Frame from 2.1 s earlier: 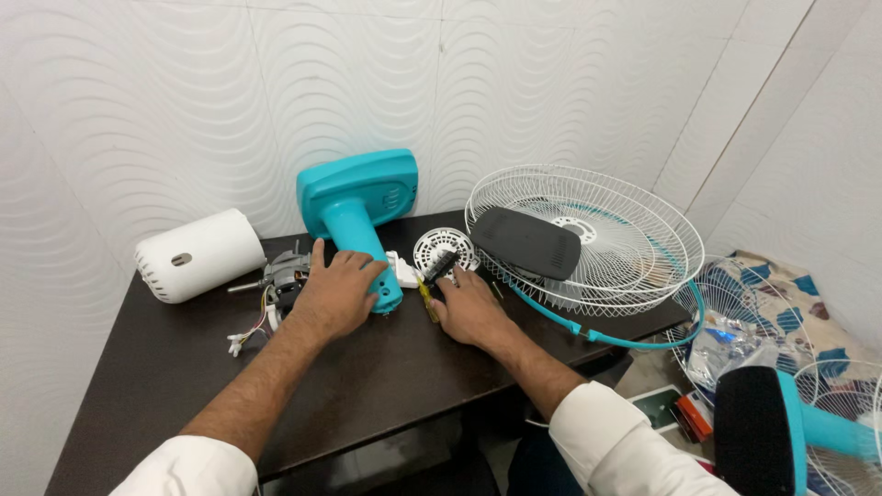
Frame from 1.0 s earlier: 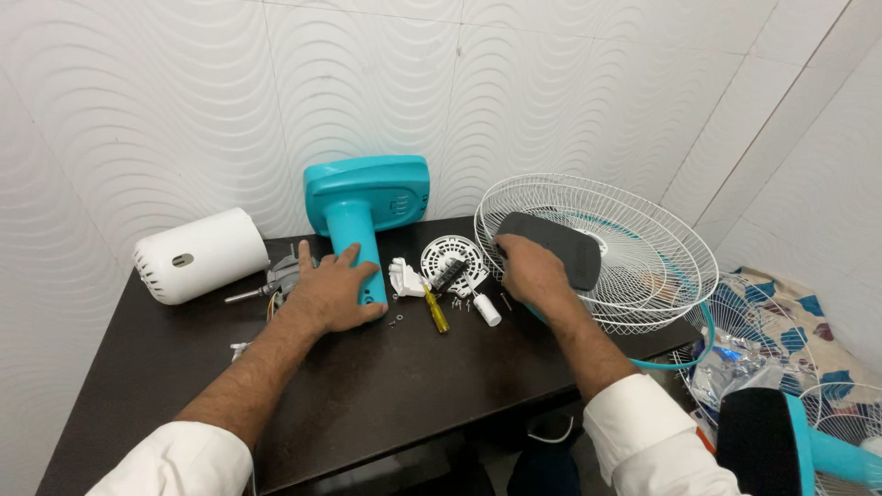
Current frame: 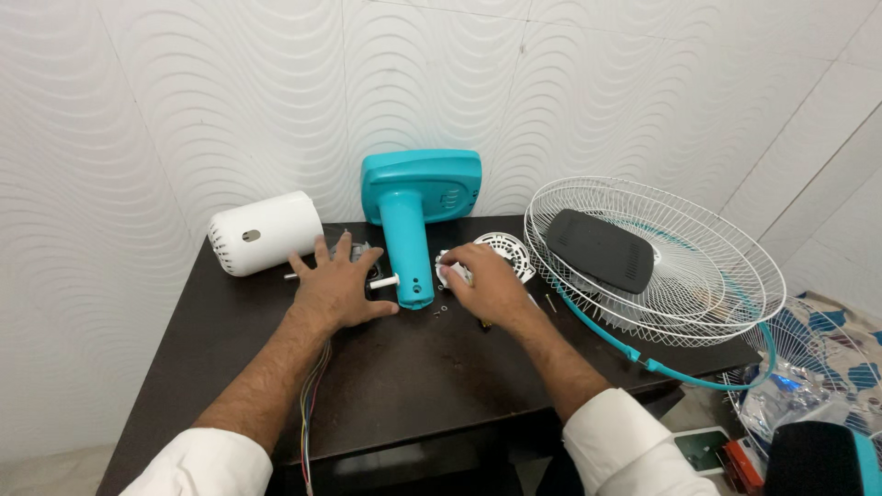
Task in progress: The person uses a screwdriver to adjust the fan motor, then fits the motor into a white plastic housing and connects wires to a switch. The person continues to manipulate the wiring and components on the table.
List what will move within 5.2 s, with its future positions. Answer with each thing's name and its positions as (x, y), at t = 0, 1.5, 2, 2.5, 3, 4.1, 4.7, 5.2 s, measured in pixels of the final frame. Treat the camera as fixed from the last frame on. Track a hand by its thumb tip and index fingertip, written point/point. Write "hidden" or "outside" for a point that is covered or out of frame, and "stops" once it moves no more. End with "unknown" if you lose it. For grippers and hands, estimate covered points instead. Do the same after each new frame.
white plastic motor housing: (266, 233) (266, 232) (367, 323) (399, 341) (396, 345) (349, 348) stops
grey fan motor with wires: (358, 262) (328, 269) (328, 269) (328, 269) (336, 255) (270, 274) (273, 265) (321, 270)
left hand: (391, 316)/(375, 254) (288, 286)/(214, 209) (353, 368)/(333, 266) (372, 370)/(384, 297) (341, 283)/(306, 242) (285, 291)/(240, 280) (287, 283)/(245, 271) (313, 306)/(284, 259)
right hand: (447, 272)/(448, 263) (347, 331)/(348, 308) (441, 279)/(401, 280) (436, 329)/(429, 300) (427, 339)/(424, 301) (425, 316)/(420, 297) (431, 315)/(428, 299) (443, 309)/(439, 278)

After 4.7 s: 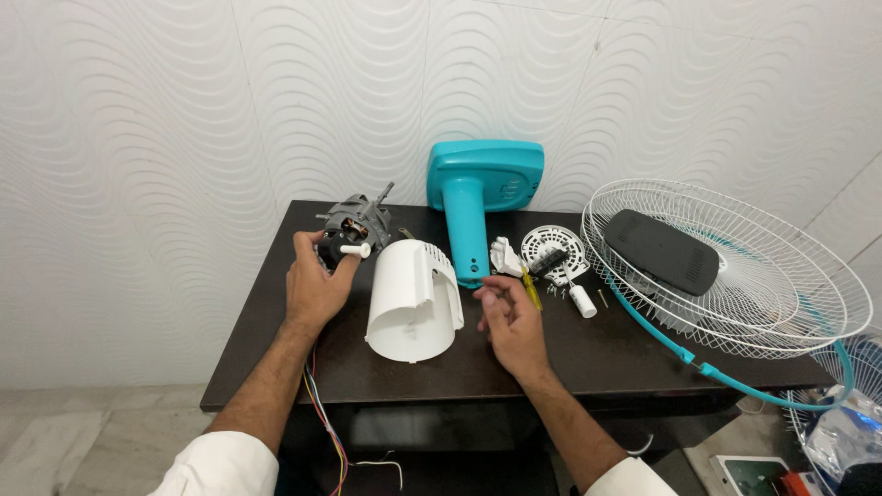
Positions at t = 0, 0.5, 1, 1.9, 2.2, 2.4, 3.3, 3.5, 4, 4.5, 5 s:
white plastic motor housing: (412, 300) (412, 300) (412, 300) (389, 250) (386, 245) (388, 246) (407, 266) (417, 267) (416, 278) (424, 289) (398, 279)
grey fan motor with wires: (353, 230) (405, 230) (486, 355) (475, 318) (476, 309) (477, 306) (477, 324) (477, 322) (471, 318) (501, 306) (500, 302)
left hand: (357, 252)/(322, 238) (384, 270)/(362, 226) (436, 409)/(445, 317) (403, 226)/(373, 196) (383, 289)/(340, 210) (385, 285)/(350, 206) (392, 273)/(399, 230) (417, 288)/(407, 244) (409, 256)/(403, 225) (388, 261)/(396, 248) (361, 251)/(367, 241)
right hand: (485, 296)/(482, 282) (500, 289)/(497, 260) (545, 324)/(476, 304) (500, 313)/(490, 289) (494, 313)/(492, 280) (500, 305)/(494, 278) (498, 338)/(494, 281) (494, 339)/(497, 279) (483, 330)/(489, 283) (543, 289)/(501, 288) (535, 297)/(516, 283)

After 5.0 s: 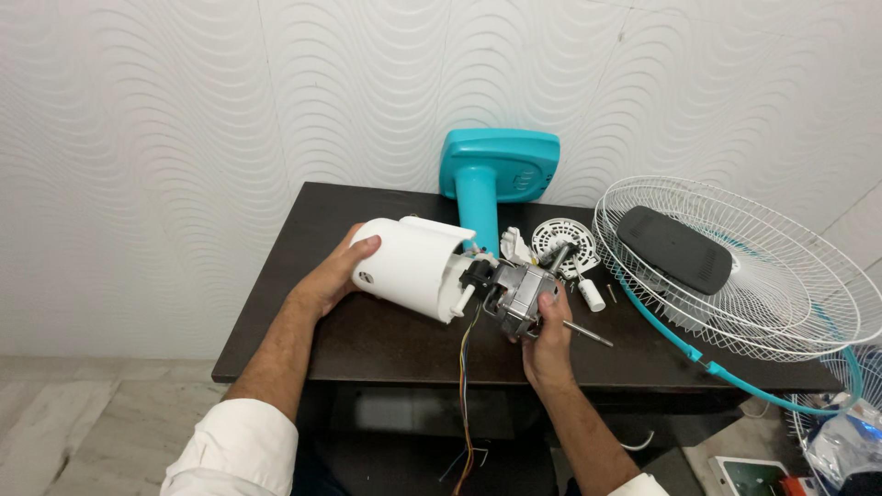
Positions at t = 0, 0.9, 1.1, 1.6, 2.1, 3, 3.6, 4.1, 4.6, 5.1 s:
white plastic motor housing: (411, 267) (465, 283) (473, 287) (461, 285) (456, 288) (424, 252) stops
grey fan motor with wires: (517, 295) (520, 298) (521, 311) (511, 308) (488, 321) (439, 283) (439, 278) (444, 279) (441, 275) (436, 272)
left hand: (377, 237)/(381, 227) (433, 248)/(437, 232) (443, 253)/(446, 234) (430, 249)/(441, 235) (429, 250)/(439, 232) (440, 306)/(429, 226) (438, 311)/(421, 227) (441, 312)/(427, 231) (443, 307)/(427, 224) (437, 302)/(421, 224)
right hand: (549, 292)/(530, 277) (505, 298)/(515, 275) (498, 307)/(515, 271) (498, 304)/(511, 275) (473, 320)/(486, 278) (437, 310)/(447, 246) (478, 236)/(484, 216) (468, 229)/(463, 222) (483, 294)/(472, 262) (455, 322)/(469, 267)

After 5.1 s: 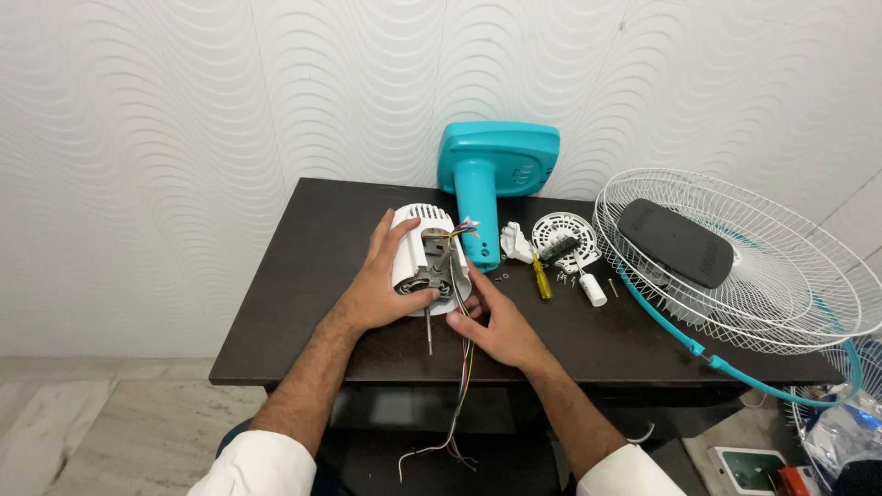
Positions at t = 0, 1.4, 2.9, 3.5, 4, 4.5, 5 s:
small white plastic neck bracket: (515, 242) (515, 242) (520, 239) (531, 199) (512, 229) (476, 222) (477, 227)
left hand: (435, 298)/(417, 219) (436, 297)/(423, 219) (432, 289)/(422, 214) (437, 273)/(430, 234) (438, 272)/(426, 248) stops
right hand: (453, 318)/(466, 262) (467, 276)/(464, 261) (511, 251)/(526, 211) (523, 219)/(547, 192) (520, 213)/(515, 213) (491, 241)/(479, 211) (490, 240)/(500, 211)

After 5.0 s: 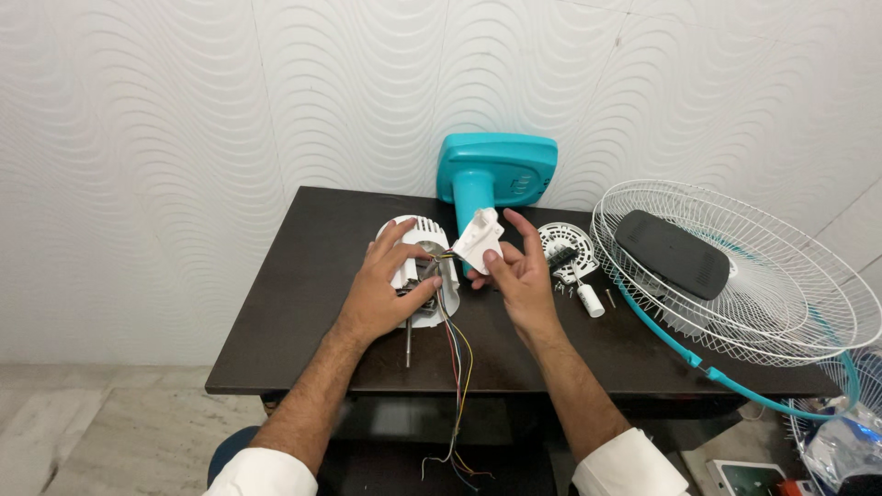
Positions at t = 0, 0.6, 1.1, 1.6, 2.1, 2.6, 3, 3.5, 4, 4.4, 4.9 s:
small white plastic neck bracket: (478, 241) (493, 265) (500, 261) (489, 283) (479, 296) (476, 280) (473, 307) (490, 303) (518, 273) stops
left hand: (436, 285)/(428, 257) (437, 292)/(430, 249) (442, 289)/(439, 256) (431, 295)/(427, 255) (432, 295)/(427, 254) (438, 284)/(415, 243) (425, 267)/(412, 241) (425, 268)/(413, 242) (424, 269)/(411, 242) (406, 267)/(412, 247) (378, 243)/(354, 240)
right hand: (491, 254)/(500, 225) (521, 246)/(497, 250) (512, 250)/(505, 246) (493, 263)/(482, 265) (480, 270)/(489, 285) (490, 281)/(499, 275) (493, 285)/(495, 283) (500, 302)/(498, 291) (515, 288)/(526, 270) (413, 336)/(433, 337) (435, 302)/(439, 314)

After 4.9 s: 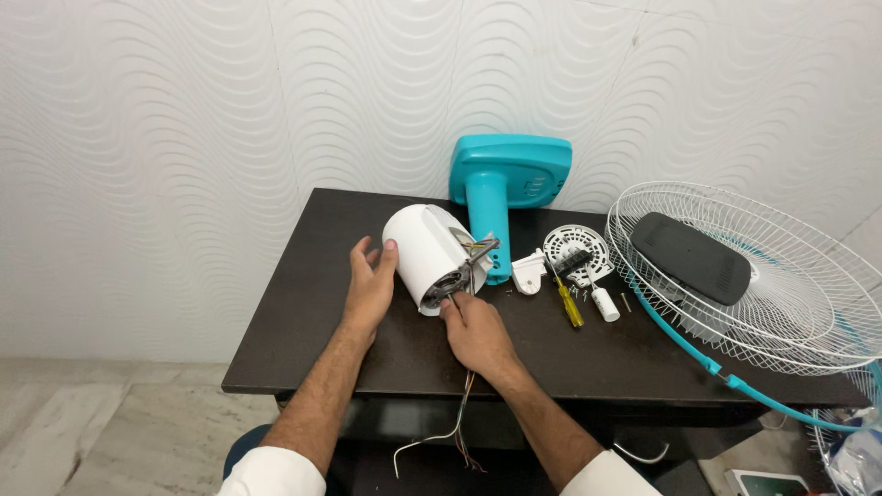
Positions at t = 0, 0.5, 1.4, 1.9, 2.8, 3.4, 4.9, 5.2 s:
white plastic motor housing: (430, 254) (433, 254) (429, 258) (418, 253) (358, 219) (372, 230) (398, 227) (398, 227)
grey fan motor with wires: (448, 281) (460, 288) (449, 305) (442, 303) (439, 273) (446, 293) (456, 295) (458, 289)
left hand: (389, 243)/(366, 240) (429, 263)/(382, 237) (422, 254)/(360, 222) (414, 252)/(365, 218) (344, 206)/(299, 206) (363, 201)/(323, 205) (464, 329)/(456, 266) (446, 324)/(449, 262)
right hand: (447, 302)/(451, 314) (450, 300)/(445, 318) (448, 311)/(443, 327) (446, 312)/(441, 329) (453, 313)/(453, 323) (468, 329)/(471, 329) (490, 317)/(486, 312) (488, 322)/(487, 296)

